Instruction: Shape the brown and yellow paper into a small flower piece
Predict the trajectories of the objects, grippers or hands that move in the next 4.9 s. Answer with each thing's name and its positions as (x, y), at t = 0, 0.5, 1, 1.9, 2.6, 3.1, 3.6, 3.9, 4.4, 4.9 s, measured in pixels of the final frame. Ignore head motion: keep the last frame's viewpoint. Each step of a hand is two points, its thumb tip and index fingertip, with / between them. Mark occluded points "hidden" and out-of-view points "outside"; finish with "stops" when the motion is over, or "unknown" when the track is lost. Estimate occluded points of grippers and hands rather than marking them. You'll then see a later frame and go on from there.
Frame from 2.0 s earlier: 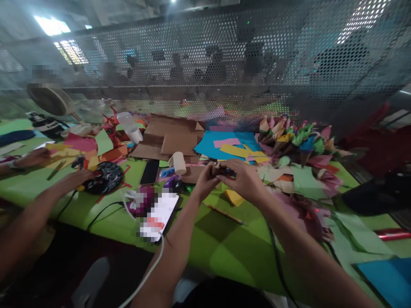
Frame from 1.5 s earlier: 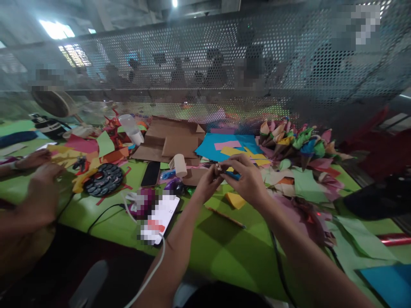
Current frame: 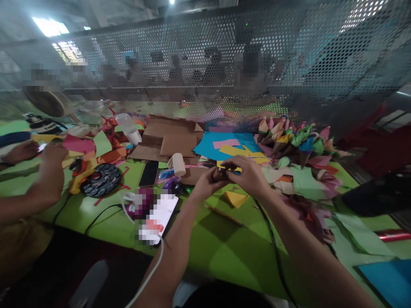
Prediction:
brown paper cone: (220, 175) (223, 179) (215, 174) (218, 176) (214, 174) (211, 170) (219, 175) (218, 176) (219, 179) (222, 182)
left hand: (232, 184)/(226, 174) (238, 192)/(229, 185) (231, 180)/(221, 178) (232, 186)/(226, 177) (227, 183)/(221, 176) (225, 178)/(218, 165) (224, 186)/(222, 175) (224, 184)/(223, 172) (231, 189)/(225, 182) (234, 194)/(226, 188)
right hand: (228, 171)/(221, 168) (224, 167)/(225, 174) (219, 171)/(214, 170) (221, 174)/(220, 176) (217, 175)/(212, 173) (216, 175)/(210, 170) (221, 179)/(222, 181) (222, 175)/(219, 180) (226, 179)/(223, 181) (227, 178)/(222, 176)

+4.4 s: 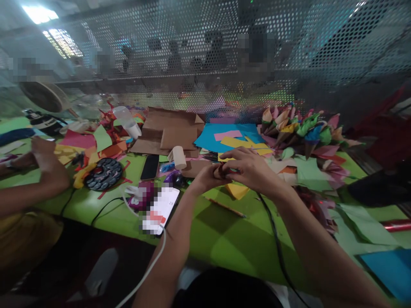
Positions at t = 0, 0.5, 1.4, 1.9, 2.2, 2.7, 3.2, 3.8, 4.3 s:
brown paper cone: (220, 172) (222, 174) (218, 169) (216, 169) (217, 170) (214, 160) (225, 157) stops
left hand: (232, 181)/(225, 175) (235, 186)/(226, 180) (231, 180)/(225, 171) (233, 182)/(224, 174) (233, 180)/(224, 171) (220, 171)/(217, 153) (228, 166)/(227, 166) (228, 165)/(228, 167) (217, 158)/(222, 163)
right hand: (226, 172)/(223, 173) (227, 171)/(222, 169) (224, 169)/(219, 174) (219, 170)/(214, 173) (220, 170)/(215, 175) (222, 166)/(216, 163) (226, 159)/(228, 160) (225, 160)/(227, 162) (229, 156)/(230, 158)

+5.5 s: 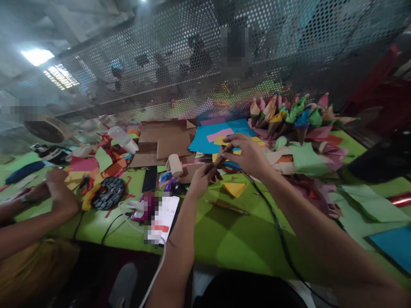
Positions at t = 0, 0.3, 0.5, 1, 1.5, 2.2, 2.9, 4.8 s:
brown paper cone: (220, 159) (220, 156) (215, 160) (214, 162) (211, 162) (207, 162) (208, 163) (217, 163)
left hand: (219, 167)/(222, 168) (219, 169)/(218, 161) (220, 170)/(218, 164) (219, 170)/(216, 159) (217, 169)/(213, 156) (215, 168)/(211, 158) (216, 169)/(212, 159) (218, 173)/(218, 159)
right hand: (223, 154)/(225, 156) (221, 156)/(223, 158) (217, 164)/(217, 166) (218, 166)/(211, 162) (218, 169)/(210, 162) (217, 169)/(210, 164) (217, 166)/(212, 162) unknown

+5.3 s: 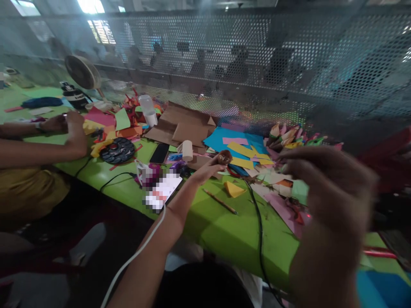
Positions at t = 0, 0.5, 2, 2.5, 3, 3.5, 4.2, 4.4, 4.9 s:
brown paper cone: (224, 157) (226, 160) (223, 163) (219, 160) (222, 162) (222, 162) (210, 156) (213, 157) (217, 159)
folded yellow paper piece: (234, 189) (234, 189) (236, 160) (232, 158) (237, 160) (233, 164) (221, 156) (224, 157) (228, 159)
left hand: (225, 168)/(228, 154) (227, 170)/(230, 156) (233, 167)/(227, 170) (231, 167)/(225, 165) (233, 169)/(227, 165) (233, 170)/(231, 160) (225, 158)/(216, 159) (228, 161)/(219, 161) (232, 165)/(223, 163)

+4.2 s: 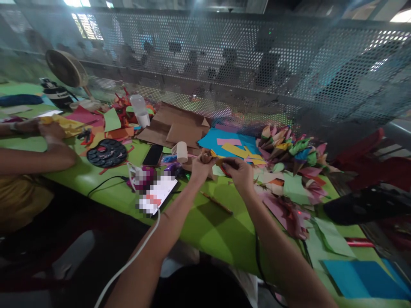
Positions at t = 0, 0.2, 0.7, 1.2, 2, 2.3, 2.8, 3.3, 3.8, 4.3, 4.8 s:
brown paper cone: (206, 157) (209, 159) (213, 161) (215, 160) (222, 165) stops
folded yellow paper piece: (217, 157) (220, 158) (223, 160) (230, 159) (230, 158) (229, 159) (227, 159) stops
left hand: (220, 159)/(212, 160) (224, 162)/(215, 163) (227, 166)/(219, 164) (226, 165)/(219, 160) (231, 173)/(225, 162) (230, 169)/(228, 161) (232, 172)/(226, 160) (226, 166)/(225, 161) (224, 169)/(226, 162) stops
right hand: (224, 163)/(223, 161) (222, 165)/(222, 162) (222, 168)/(222, 164) (226, 162)/(230, 162) (225, 161)/(232, 161) (224, 162)/(231, 161) (225, 161)/(229, 160) (224, 161)/(228, 162) (230, 163)/(226, 161) (227, 165)/(224, 161) (228, 166)/(224, 165)

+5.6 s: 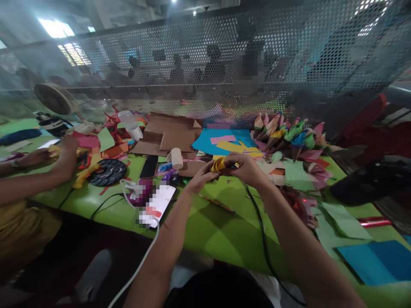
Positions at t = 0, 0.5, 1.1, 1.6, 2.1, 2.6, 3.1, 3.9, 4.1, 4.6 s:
left hand: (219, 174)/(222, 161) (216, 170)/(217, 159) (220, 173)/(219, 160) (216, 169)/(215, 161) (217, 169)/(216, 160) (224, 173)/(220, 162) (220, 167)/(218, 162) (216, 169)/(213, 160) (219, 172)/(215, 161) (221, 177)/(218, 162)
right hand: (220, 169)/(223, 170) (221, 165)/(216, 164) (225, 167)/(219, 166) (220, 167)/(216, 156) (219, 162)/(214, 159) (220, 165)/(213, 161) (220, 162)/(214, 154) (215, 164)/(215, 164) (218, 165)/(215, 164) (223, 166)/(219, 168)

